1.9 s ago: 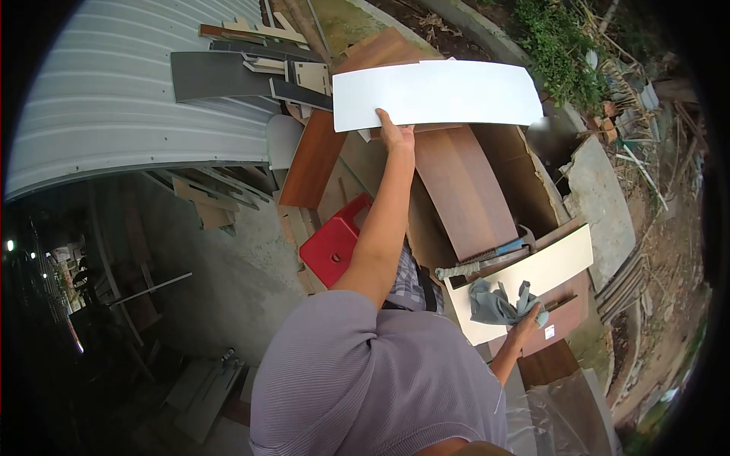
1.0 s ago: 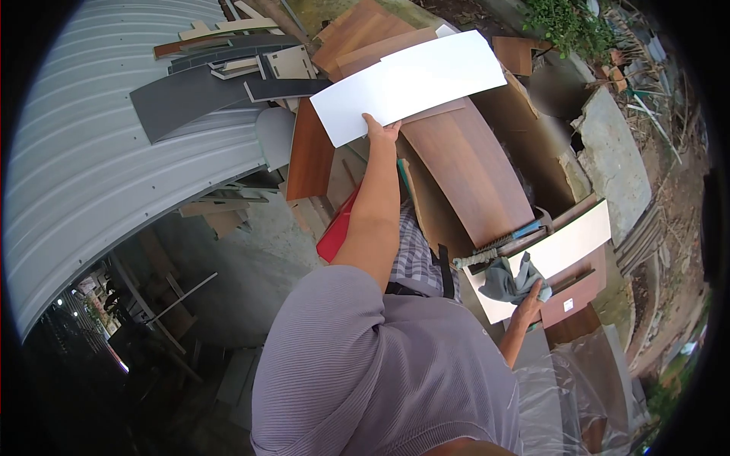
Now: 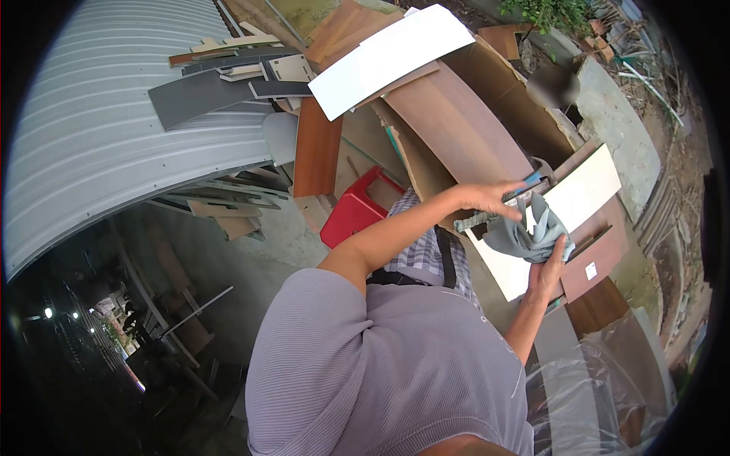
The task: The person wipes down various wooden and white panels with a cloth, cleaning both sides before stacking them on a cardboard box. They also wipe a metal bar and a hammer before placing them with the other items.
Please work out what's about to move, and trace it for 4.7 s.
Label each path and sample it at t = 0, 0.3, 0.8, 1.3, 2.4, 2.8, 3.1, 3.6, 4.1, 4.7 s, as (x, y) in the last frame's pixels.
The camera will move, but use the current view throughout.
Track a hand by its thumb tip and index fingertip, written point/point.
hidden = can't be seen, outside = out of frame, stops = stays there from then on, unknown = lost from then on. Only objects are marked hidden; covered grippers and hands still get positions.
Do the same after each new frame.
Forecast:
blue-grey cloth: (529, 231) (555, 256) (565, 310) (556, 295) (547, 318) (546, 334) (570, 309) (577, 299) (572, 300) (593, 272)
small brown panel with white label: (594, 261) (594, 261) (594, 261) (594, 261) (578, 278) (556, 276) (552, 296) (561, 279) (539, 286) (534, 291)
left hand: (515, 213)/(517, 184) (530, 256)/(533, 244) (565, 309)/(569, 302) (551, 290)/(546, 283) (563, 293)/(553, 281) (560, 285)/(555, 270) (556, 305)/(554, 287) (555, 299)/(561, 289) (533, 301)/(538, 286) (533, 308)/(535, 291)
right hand: (566, 238)/(556, 226) (569, 283)/(562, 268) (552, 316)/(568, 301) (565, 302)/(560, 294) (562, 321)/(560, 314) (557, 334)/(555, 323) (576, 306)/(571, 294) (586, 294)/(583, 278) (566, 297)/(563, 289) (575, 284)/(576, 273)

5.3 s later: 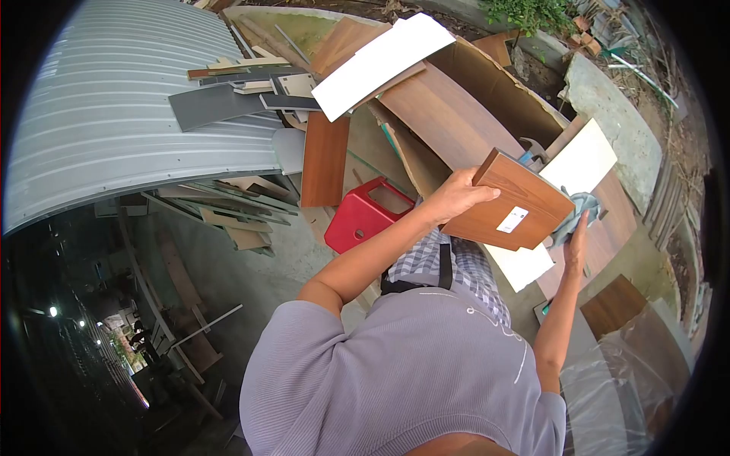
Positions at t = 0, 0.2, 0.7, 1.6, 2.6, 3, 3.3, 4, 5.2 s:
blue-grey cloth: (578, 213) (555, 189) (493, 190) hidden (524, 254) (531, 319) (533, 317) (549, 302) (555, 330)
small brown panel with white label: (510, 205) (484, 148) (385, 37) (382, 49) (402, 60) stops
cream L-shaped notched panel: (576, 165) (576, 165) (576, 165) (576, 165) (576, 165) (544, 199) (542, 198) (550, 209) (561, 118)
left hand: (498, 193)/(502, 182) (460, 133)/(462, 126) (360, 52)/(368, 52) (361, 67)/(366, 74) (488, 188)/(486, 194) (496, 237)/(483, 242) (495, 231)/(490, 235) (509, 253)/(508, 254) (672, 139)/(657, 126)
right hand: (585, 210)/(572, 202) (558, 186)/(545, 180) (517, 182)/(505, 184) unknown

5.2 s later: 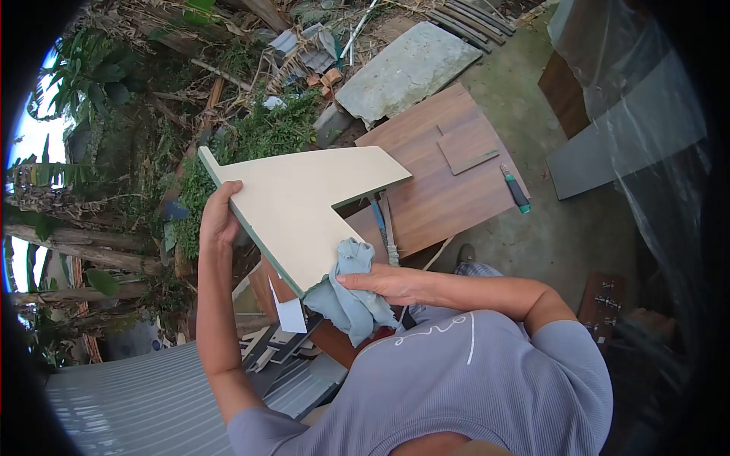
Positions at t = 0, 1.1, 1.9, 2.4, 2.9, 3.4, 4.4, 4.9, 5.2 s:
blue-grey cloth: (349, 294) (386, 133) (343, 161) (349, 213) (376, 207) (376, 209) (344, 161) (435, 151) (407, 138)
cream L-shaped notched panel: (306, 199) (310, 195) (308, 175) (314, 168) (330, 172) (328, 175) (313, 209) (328, 182) (329, 193)
left hand: (238, 181)/(247, 178) (260, 170)/(262, 173) (261, 106)/(268, 120) (269, 99)/(274, 113) (290, 107)/(293, 118) (286, 111)/(287, 119) (290, 183)/(283, 174) stops
right hand: (341, 276)/(329, 280) (376, 134)/(381, 128) (336, 185)/(335, 172) (350, 237)/(344, 212) (364, 204)/(350, 206) (372, 205)/(366, 208) (356, 153)/(339, 126) (437, 163)/(438, 151) (411, 150)/(403, 131)

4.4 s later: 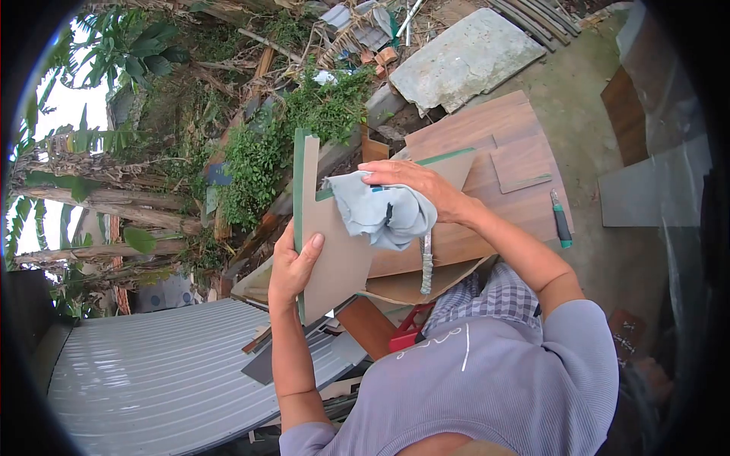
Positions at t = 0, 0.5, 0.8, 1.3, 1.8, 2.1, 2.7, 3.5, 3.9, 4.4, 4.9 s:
blue-grey cloth: (382, 211) (486, 174) (458, 164) (518, 212) (554, 190) (551, 181) (551, 173) (579, 284) (579, 299) (573, 296) (539, 266)
cream L-shaped notched panel: (348, 242) (365, 214) (366, 217) (426, 182) (505, 156) (508, 160) stops
blue-handled hammer and wrapped metal bar: (427, 256) (427, 256) (427, 256) (427, 256) (427, 256) (427, 256) (427, 256) (422, 223) (474, 192) (480, 190) (472, 200)
left hand: (321, 235)/(316, 215) (324, 231)/(318, 220) (324, 231)/(318, 218) (402, 117)/(390, 108) (507, 75)/(490, 69) (504, 86)/(491, 73) (425, 258)/(408, 254) (433, 230)/(423, 229) (482, 213)/(469, 208) (488, 202)/(476, 201) (466, 233)/(456, 229)
right hand: (396, 202)/(380, 169) (487, 189)/(490, 174) (460, 178)/(454, 155) (505, 226)/(510, 213) (541, 189)/(547, 189) (540, 182)/(545, 183) (544, 179)/(554, 182) (583, 268)/(589, 269) (584, 285)/(589, 288) (574, 284)/(582, 282) (533, 256)/(548, 241)

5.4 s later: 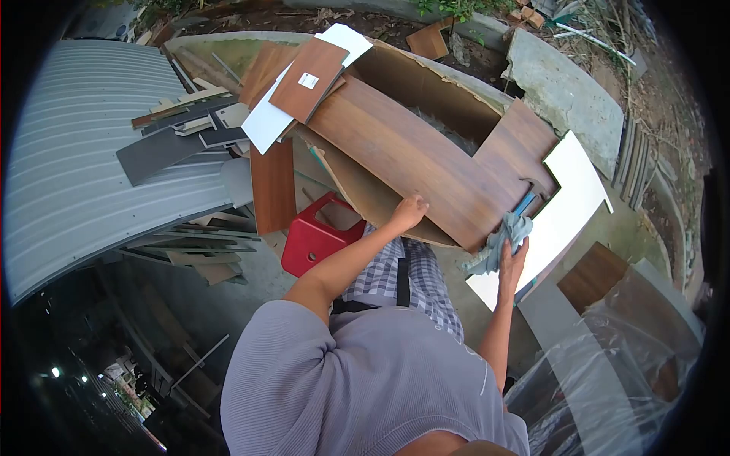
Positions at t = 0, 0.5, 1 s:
blue-grey cloth: (502, 242) (479, 205) (428, 157)
left hand: (427, 206)/(420, 200) (400, 181)/(394, 178) (415, 171)/(416, 146)
right hand: (508, 242)/(524, 235) (472, 209)/(494, 200) (429, 177)/(451, 167)

